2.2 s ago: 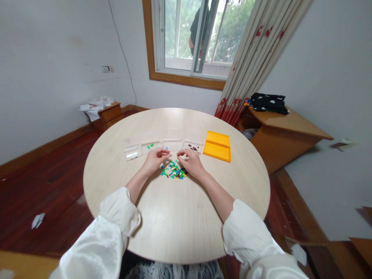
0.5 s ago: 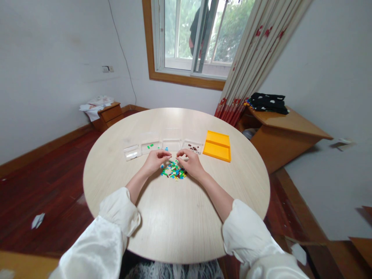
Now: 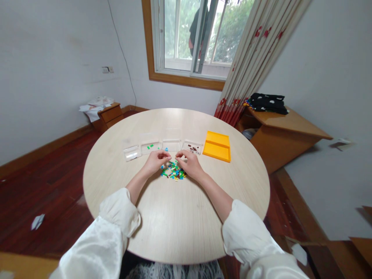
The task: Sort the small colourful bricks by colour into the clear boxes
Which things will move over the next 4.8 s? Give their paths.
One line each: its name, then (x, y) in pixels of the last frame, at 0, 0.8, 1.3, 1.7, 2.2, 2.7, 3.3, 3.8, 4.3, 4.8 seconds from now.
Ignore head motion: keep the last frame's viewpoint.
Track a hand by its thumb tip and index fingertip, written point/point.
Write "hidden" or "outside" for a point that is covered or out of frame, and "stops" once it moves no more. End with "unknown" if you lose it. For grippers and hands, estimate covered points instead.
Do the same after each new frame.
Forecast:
right hand: (177, 158)/(176, 159) (177, 158)/(176, 159) (178, 156)/(174, 157) (177, 156)/(175, 158) (176, 158)/(176, 160) (175, 158)/(177, 160) (176, 158)/(174, 159) (175, 158)/(171, 156) (174, 159)/(169, 156) (174, 160)/(167, 155)

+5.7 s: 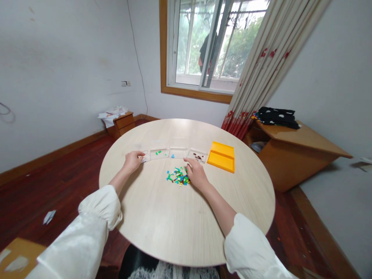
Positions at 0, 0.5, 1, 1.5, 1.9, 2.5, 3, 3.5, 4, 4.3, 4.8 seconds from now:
small light blue brick: hidden hidden hidden hidden hidden (166, 167) (164, 166) (163, 164) (162, 166) (160, 158) (166, 153)
left hand: (141, 157)/(145, 156) (141, 156)/(143, 155) (165, 174)/(168, 172) (167, 173)/(169, 174) (167, 173)/(168, 174) (165, 167)/(168, 165) (165, 167)/(165, 165) (164, 166)/(165, 163) (165, 166)/(162, 167) (163, 160)/(159, 161) (167, 153)/(166, 153)
right hand: (189, 166)/(182, 160) (185, 169)/(180, 169) (182, 172)/(178, 171) (182, 171)/(177, 171) (178, 173)/(175, 173) (179, 171)/(175, 170) (177, 175)/(175, 174) (179, 172)/(177, 173) (185, 167)/(181, 167) stops

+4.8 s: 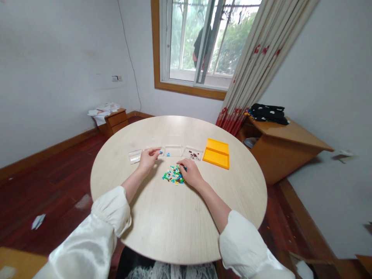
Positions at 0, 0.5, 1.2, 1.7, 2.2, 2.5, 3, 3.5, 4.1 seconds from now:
left hand: (163, 152)/(161, 151) (167, 151)/(168, 151) (164, 156)/(165, 158) (167, 166)/(166, 168) (168, 179)/(171, 179) (166, 181)/(169, 182) (161, 177)/(163, 175) (159, 167)/(160, 164) (164, 173)/(166, 173)
right hand: (180, 166)/(176, 165) (181, 166)/(177, 166) (186, 165)/(180, 165) (174, 165)/(172, 167) (183, 175)/(179, 173) (182, 177)/(178, 179) (163, 165)/(159, 165) (180, 165)/(176, 165) (182, 169)/(176, 169)

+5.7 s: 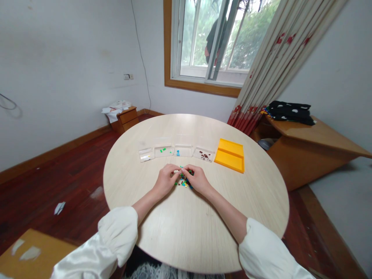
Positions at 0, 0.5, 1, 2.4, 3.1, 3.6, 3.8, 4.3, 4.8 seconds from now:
small cream brick: (180, 170) (180, 170) (181, 169) (216, 159) (226, 161) stops
small white brick: (176, 171) (175, 171) (175, 171) hidden hidden hidden (175, 164) stops
left hand: (180, 172)/(182, 172) (180, 171)/(180, 172) (179, 172)/(177, 174) (175, 172)/(179, 170) (175, 170)/(177, 171) (175, 167)/(175, 168) (175, 166)/(176, 164) (179, 165)/(176, 162) (181, 167)/(178, 163)
right hand: (181, 169)/(181, 175) (182, 170)/(180, 175) (183, 169)/(180, 172) (210, 157)/(209, 159) (187, 170)/(180, 171) (187, 170)/(180, 171) (187, 170)/(180, 171) (185, 166)/(180, 165) (182, 166)/(178, 166)

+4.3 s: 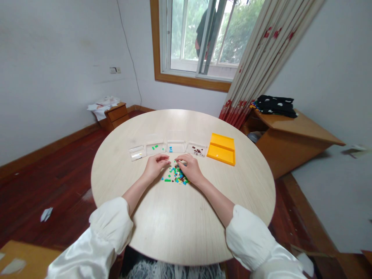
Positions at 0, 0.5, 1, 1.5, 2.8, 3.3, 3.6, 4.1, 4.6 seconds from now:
small cream brick: (176, 160) (172, 160) (172, 163) (171, 163) (219, 150) (215, 153) stops
left hand: (172, 161)/(169, 159) (174, 163)/(171, 160) (174, 164)/(171, 162) (175, 166)/(171, 161) (166, 156)/(164, 156) (168, 158)/(166, 162) stops
right hand: (178, 162)/(173, 162) (175, 163)/(171, 162) (172, 165)/(171, 165) (173, 166)/(169, 166) (220, 150)/(217, 149) (196, 156)/(192, 155) (190, 165)/(185, 165) (190, 167)/(186, 167) (189, 167)/(187, 168)

